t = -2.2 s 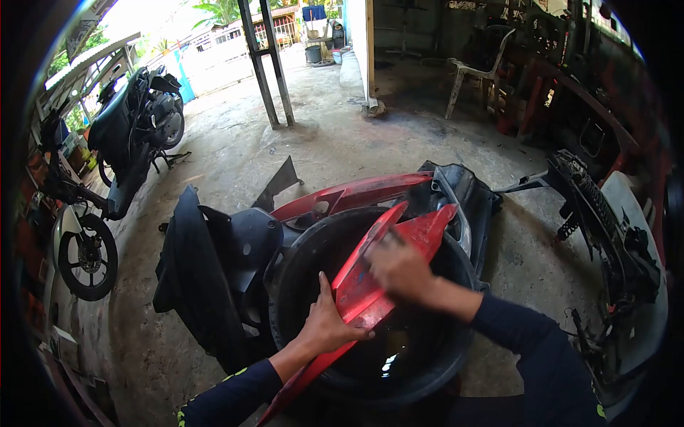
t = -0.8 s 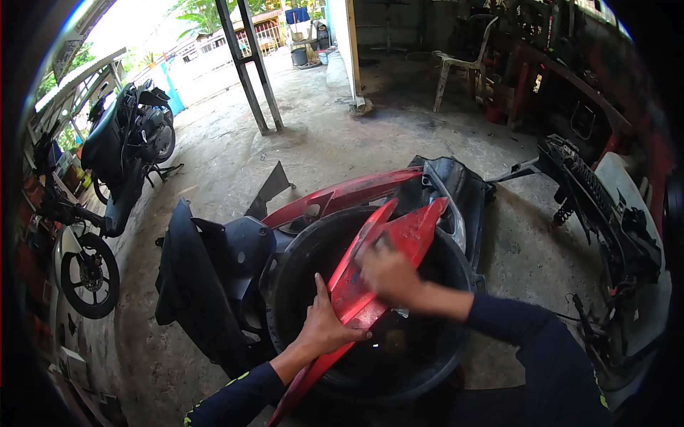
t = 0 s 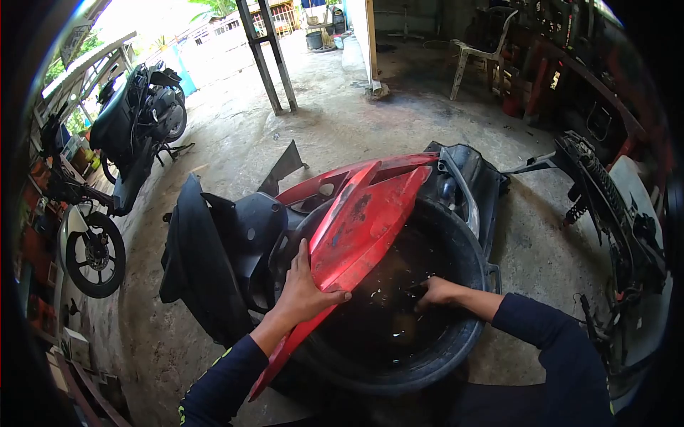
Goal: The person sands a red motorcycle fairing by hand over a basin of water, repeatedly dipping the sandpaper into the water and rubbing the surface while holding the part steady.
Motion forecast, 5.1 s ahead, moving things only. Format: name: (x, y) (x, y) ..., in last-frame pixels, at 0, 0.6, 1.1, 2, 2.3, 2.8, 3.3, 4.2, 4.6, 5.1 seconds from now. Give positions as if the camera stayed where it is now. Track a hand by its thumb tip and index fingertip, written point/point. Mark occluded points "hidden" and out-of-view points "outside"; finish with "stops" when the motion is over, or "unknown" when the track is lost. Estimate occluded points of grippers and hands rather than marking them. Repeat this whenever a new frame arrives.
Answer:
red motorcycle fairing: (344, 254) (341, 257) (350, 260) (351, 257) (343, 264) (347, 263) (351, 262) (353, 261) (356, 260) (383, 289)
folded sandpaper: (418, 294) (411, 241) (314, 183) (329, 183) (382, 208) (391, 206) (400, 205) (393, 186) (351, 234) (404, 244)
left hand: (349, 295)/(300, 238) (351, 295)/(336, 233) (379, 255)/(359, 200) (376, 244)/(352, 203) (355, 243)/(338, 205) (348, 213)/(335, 226) (349, 260)/(314, 234) (340, 260)/(336, 253) (333, 251)/(333, 239) (366, 287)/(359, 270)
right hand: (413, 301)/(413, 293) (416, 244)/(413, 246) (326, 192)/(329, 189) (340, 193)/(335, 186) (388, 212)/(385, 207) (408, 312)/(407, 300) (394, 197)/(389, 194) (397, 187)/(387, 180) (362, 237)/(346, 213) (401, 254)/(390, 236)

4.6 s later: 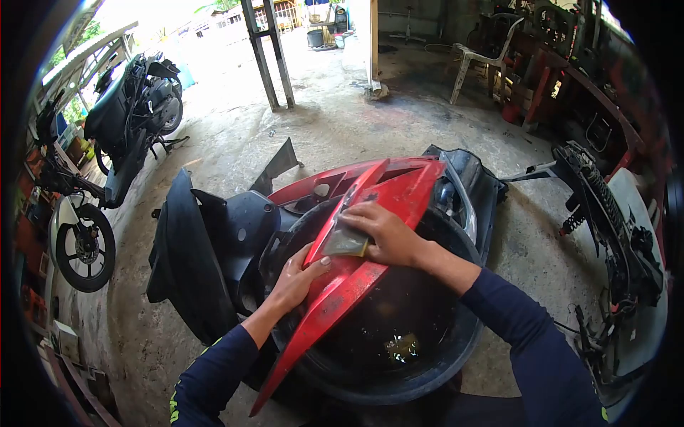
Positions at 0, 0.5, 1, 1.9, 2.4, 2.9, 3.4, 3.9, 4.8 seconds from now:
red motorcycle fairing: (352, 267) (379, 297) stops
folded sandpaper: (347, 239) (403, 251) (394, 261) (402, 247) (392, 260) (381, 283) (384, 277) (396, 253) (436, 210)
left hand: (328, 256)/(328, 243) (362, 296)/(354, 277) stops
right hand: (359, 243)/(343, 217) (399, 262)/(388, 243) (391, 270)/(380, 254) (397, 250)/(391, 237) (386, 269)/(376, 256) (379, 281)/(370, 269) (383, 282)/(376, 267) (387, 257)/(383, 245) (429, 215)/(420, 214)

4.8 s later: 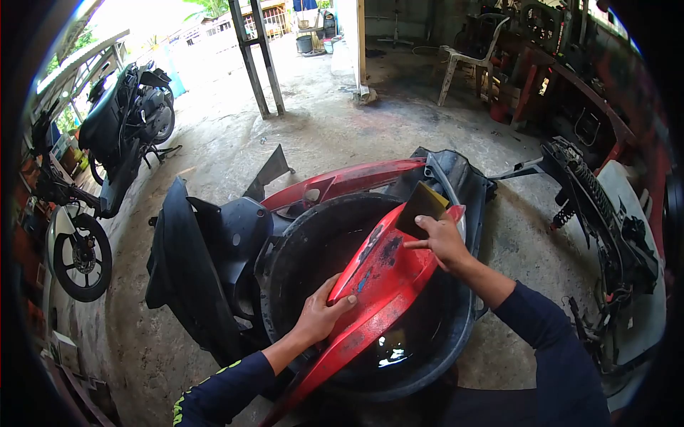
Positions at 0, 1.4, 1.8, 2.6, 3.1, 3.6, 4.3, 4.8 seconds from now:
folded sandpaper: (421, 209) (377, 277) (379, 267) (392, 240) (391, 252) (375, 286) (386, 243) (362, 279)
right hand: (415, 214)/(406, 214) (377, 278)/(371, 262) (378, 271)/(372, 259) (387, 250)/(380, 236) (388, 258)/(382, 249) (370, 287)/(363, 274) (381, 249)/(373, 237) (364, 276)/(354, 264)

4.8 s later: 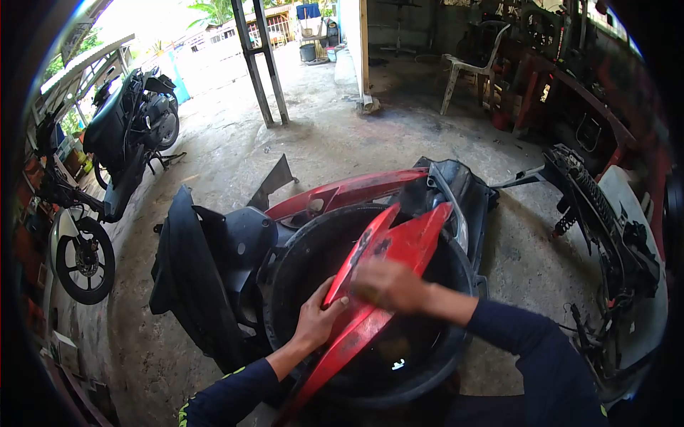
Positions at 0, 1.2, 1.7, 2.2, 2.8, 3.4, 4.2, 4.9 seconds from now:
folded sandpaper: (364, 289) (378, 249) (369, 295) (378, 290) (388, 259) (396, 248) (384, 267) (388, 253)
left hand: (347, 297)/(336, 275) (358, 307)/(340, 271) (356, 308)/(339, 272) (356, 306)/(341, 271) (358, 303)/(342, 270) stops
right hand: (366, 286)/(357, 274) (374, 258)/(372, 249) (375, 290)/(364, 272) (379, 296)/(368, 275) (392, 268)/(381, 252) (393, 253)/(385, 236) (390, 269)/(379, 257) (388, 262)/(380, 245)

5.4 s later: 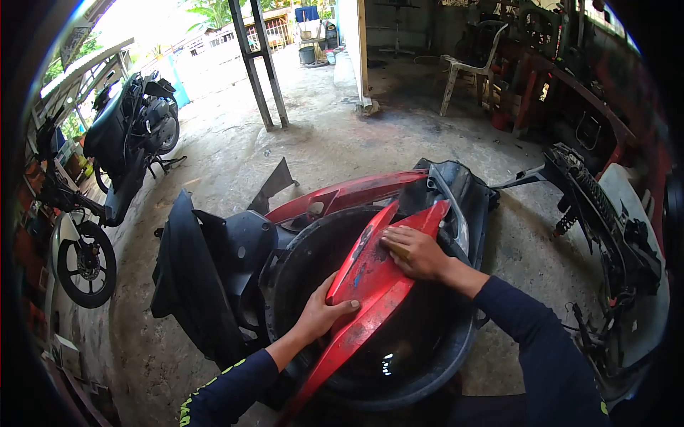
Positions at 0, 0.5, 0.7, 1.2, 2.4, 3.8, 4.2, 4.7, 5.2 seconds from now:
folded sandpaper: (395, 250) (376, 266) (375, 297) (383, 253) (356, 305) (364, 280) (373, 269) (368, 286) (383, 253)
left hand: (357, 301)/(344, 272) (359, 301)/(346, 270) (359, 304)/(346, 270) (361, 302)/(347, 269) (362, 301)/(348, 267) (363, 314)/(344, 267) (363, 314)/(346, 268) (363, 315)/(344, 267) (366, 311)/(352, 267)
right hand: (393, 256)/(383, 238) (383, 274)/(370, 261) (382, 300)/(369, 286) (384, 257)/(376, 244) (361, 300)/(350, 288) (364, 283)/(361, 272) (369, 267)/(363, 259) (369, 285)/(362, 275) (381, 265)/(373, 249)

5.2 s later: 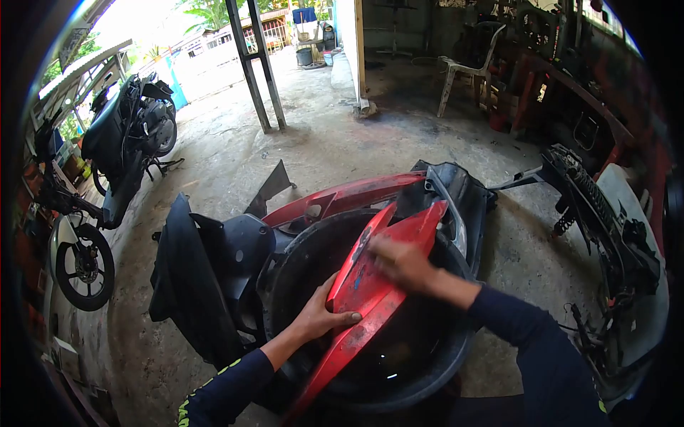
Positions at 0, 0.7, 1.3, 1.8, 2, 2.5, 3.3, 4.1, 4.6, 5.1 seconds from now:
red motorcycle fairing: (364, 296) (364, 295) (364, 294) (363, 294) (364, 295) (365, 295) (364, 295) (364, 295) (364, 295) (331, 272)
folded sandpaper: (381, 256) (373, 283) (389, 256) (381, 282) (385, 261) (405, 239) (387, 251) (373, 269) (367, 268) (415, 289)
right hand: (378, 269)/(370, 253) (382, 289)/(369, 276) (395, 262)/(385, 249) (385, 286)/(372, 271) (386, 271)/(375, 256) (400, 249)/(396, 239) (387, 258)/(378, 247) (374, 266)/(371, 254) (370, 269)/(363, 259) (412, 285)/(416, 285)

